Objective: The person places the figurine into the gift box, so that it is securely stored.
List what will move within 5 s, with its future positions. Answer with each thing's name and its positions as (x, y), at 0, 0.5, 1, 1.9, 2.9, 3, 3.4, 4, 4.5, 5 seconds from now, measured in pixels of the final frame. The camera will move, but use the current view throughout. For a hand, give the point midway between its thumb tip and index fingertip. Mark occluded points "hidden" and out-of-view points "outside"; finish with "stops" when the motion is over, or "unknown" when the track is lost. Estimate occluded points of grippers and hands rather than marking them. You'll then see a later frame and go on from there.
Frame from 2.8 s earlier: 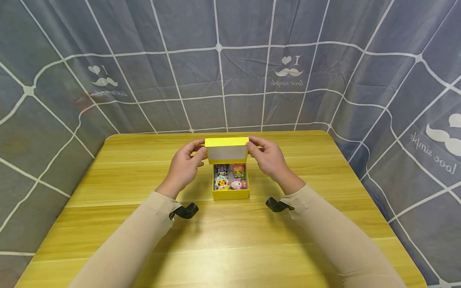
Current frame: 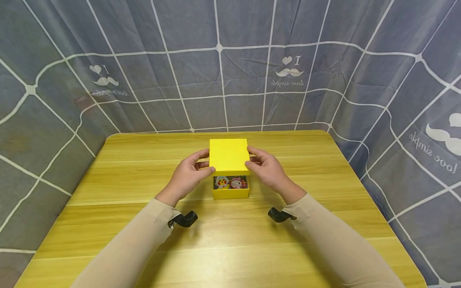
yellow gift box lid: (229, 156) (229, 162) (229, 166) (230, 171) (230, 171) (231, 173) (231, 174) stops
left hand: (211, 159) (211, 162) (213, 167) (215, 171) (215, 172) (215, 174) (215, 176) stops
right hand: (244, 155) (242, 160) (242, 164) (242, 169) (242, 170) (242, 171) (242, 173) stops

